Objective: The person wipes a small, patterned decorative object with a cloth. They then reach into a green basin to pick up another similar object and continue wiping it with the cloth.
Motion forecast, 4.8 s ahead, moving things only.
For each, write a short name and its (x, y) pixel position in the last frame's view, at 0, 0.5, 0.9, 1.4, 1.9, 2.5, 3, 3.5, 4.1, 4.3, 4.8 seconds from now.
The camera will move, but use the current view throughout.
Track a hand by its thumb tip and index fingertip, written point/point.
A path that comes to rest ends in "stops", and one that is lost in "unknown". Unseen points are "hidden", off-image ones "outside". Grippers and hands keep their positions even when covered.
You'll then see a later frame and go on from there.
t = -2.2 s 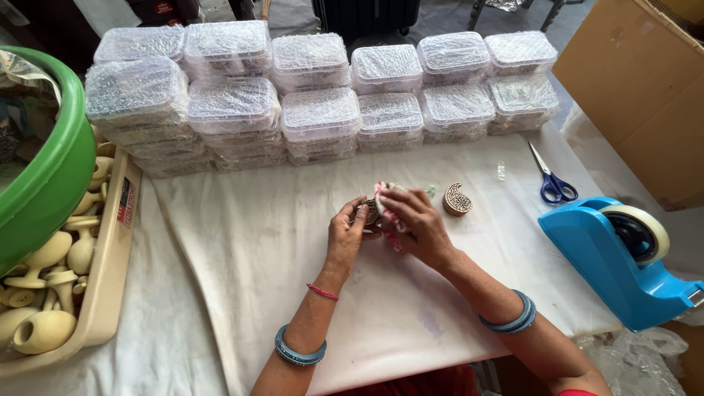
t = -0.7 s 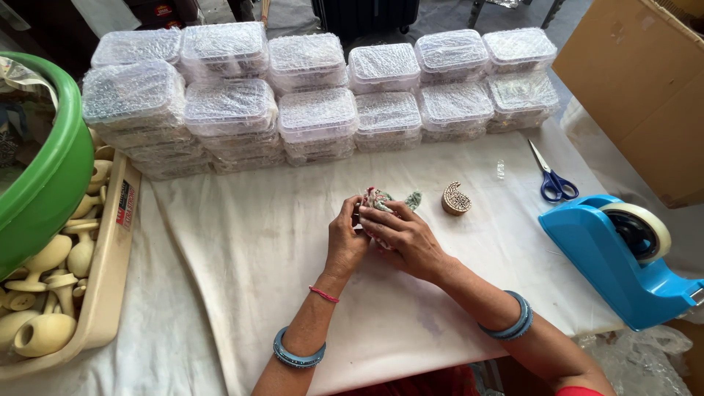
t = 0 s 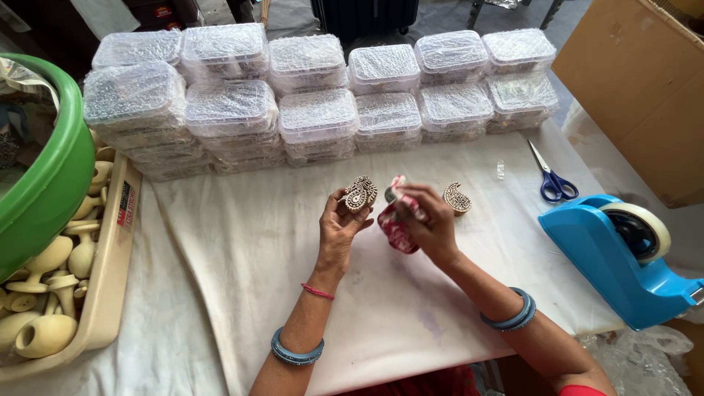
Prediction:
carved wooden printing block: (361, 195) (405, 226) (376, 214) (385, 219) (359, 183) (379, 181) (380, 183) (374, 184) (381, 180) (377, 180) (373, 186)
red, white and green patterned cloth: (400, 220) (427, 223) (399, 232) (402, 221) (382, 202) (403, 196) (396, 193) (388, 196) (402, 203) (408, 196) (400, 203)
left hand: (367, 209)/(355, 189) (403, 243)/(405, 217) (367, 206)/(379, 194) (383, 212)/(370, 188) (367, 186)/(365, 171) (369, 187)/(364, 184) (371, 190)/(370, 180) (367, 186)/(366, 175) (369, 187)/(368, 173) (381, 195)/(370, 174) (386, 198)/(366, 174)
right hand: (400, 205)/(399, 191) (426, 184)/(418, 203) (386, 219)/(392, 205) (391, 197)/(390, 194) (370, 201)/(371, 171) (394, 178)/(394, 167) (390, 185)/(395, 155) (376, 208)/(385, 163) (393, 182)/(394, 186) (404, 175)/(401, 175) (386, 190)/(395, 192)

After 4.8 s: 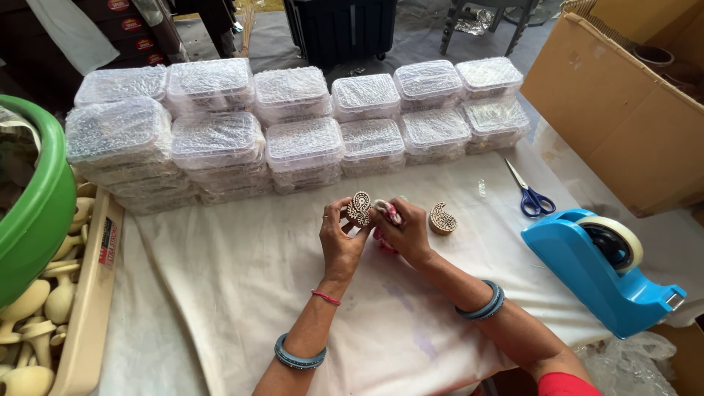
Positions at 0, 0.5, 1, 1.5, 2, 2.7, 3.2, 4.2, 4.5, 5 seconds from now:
carved wooden printing block: (359, 209) (349, 219) (364, 212) (365, 208) (362, 213) (351, 207) (360, 210) (370, 233) (359, 228) (361, 225)
red, white and green patterned cloth: (386, 224) (381, 204) (385, 225) (385, 223) (387, 225) (371, 221) (377, 218) (382, 227) stops
left hand: (373, 220)/(352, 198) (363, 223)/(335, 186) (371, 227)/(352, 188) (377, 227)/(358, 194) (376, 224)/(352, 198) (369, 220)/(344, 191) (371, 223)/(355, 190) (359, 210)/(379, 212) (347, 207)/(366, 200) (348, 209)/(370, 201)
right hand: (372, 213)/(381, 213) (361, 233)/(352, 217) (374, 211)/(376, 203) (369, 226)/(369, 197) (368, 230)/(381, 216) (379, 229)/(369, 214) (373, 225)/(367, 202) (373, 219)/(370, 205) (359, 241)/(365, 209) (358, 245)/(375, 213)

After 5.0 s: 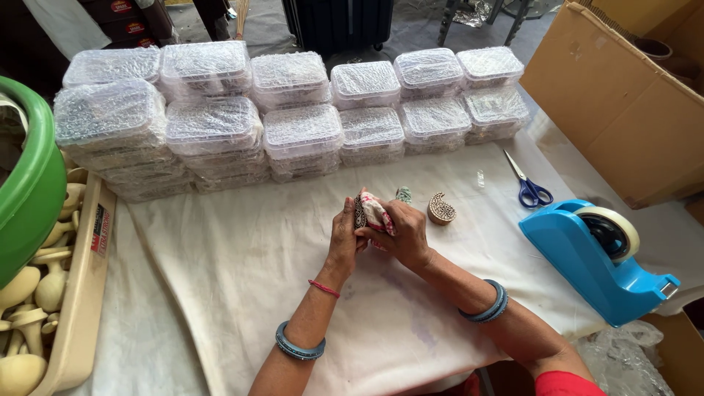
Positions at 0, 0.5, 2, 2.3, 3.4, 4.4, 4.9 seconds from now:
carved wooden printing block: (360, 215) (353, 196) (370, 199) (367, 196) (358, 196) (368, 201) (368, 204)
left hand: (348, 198)/(370, 190) (342, 197)/(352, 192) (361, 202)/(368, 195) (358, 201)/(363, 195) (368, 211)/(355, 189) (365, 205)/(370, 189) (368, 207)/(374, 194)
right hand: (357, 234)/(374, 202) (358, 224)/(374, 184) (365, 218)/(392, 210) (368, 214)/(391, 214) (373, 215)/(368, 194) (384, 210)/(379, 195) (381, 211)/(379, 196)

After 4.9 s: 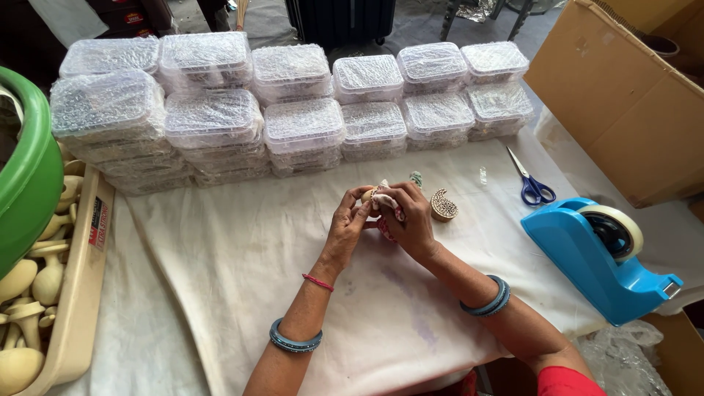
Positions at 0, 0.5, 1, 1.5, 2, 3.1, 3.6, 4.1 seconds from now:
carved wooden printing block: (370, 199) (357, 194) (359, 196) (355, 199) (360, 200) (356, 203) (359, 198) (362, 194)
left hand: (370, 202)/(375, 190) (343, 193)/(351, 182) (344, 194)/(355, 182) (340, 194)/(351, 185) (340, 194)/(353, 185) (340, 192)/(352, 176) (348, 194)/(355, 188) (351, 197)/(349, 193)
right hand: (382, 207)/(381, 191) (383, 203)/(383, 193) (377, 213)/(378, 196) (375, 220)/(373, 206) (382, 199)/(386, 191) (380, 196)/(377, 189) (367, 212)/(382, 199) (365, 208)/(383, 199)

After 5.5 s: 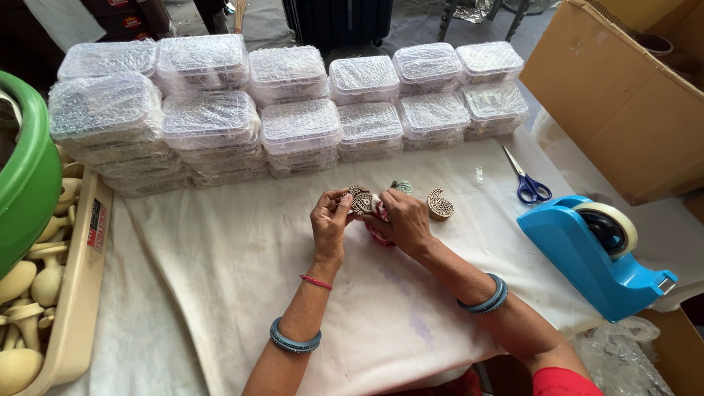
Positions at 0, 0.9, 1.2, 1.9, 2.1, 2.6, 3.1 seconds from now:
carved wooden printing block: (355, 200) (348, 195) (344, 199) (348, 191) (345, 191) (358, 194) (382, 186)
red, white and green patterned cloth: (381, 218) (374, 208) (364, 204) (372, 206) (368, 220) (376, 234) (376, 234)
left hand: (348, 196)/(349, 191) (358, 204)/(345, 183) (356, 205)/(348, 184) (349, 199)/(341, 185) (344, 196)/(336, 184) (352, 199)/(342, 183) (356, 202)/(353, 186)
right hand: (363, 218)/(385, 205) (367, 211)/(368, 186) (365, 221)/(354, 196) (369, 216)/(366, 187) (355, 253)/(350, 243) (386, 192)/(389, 177) (382, 200)/(380, 169)

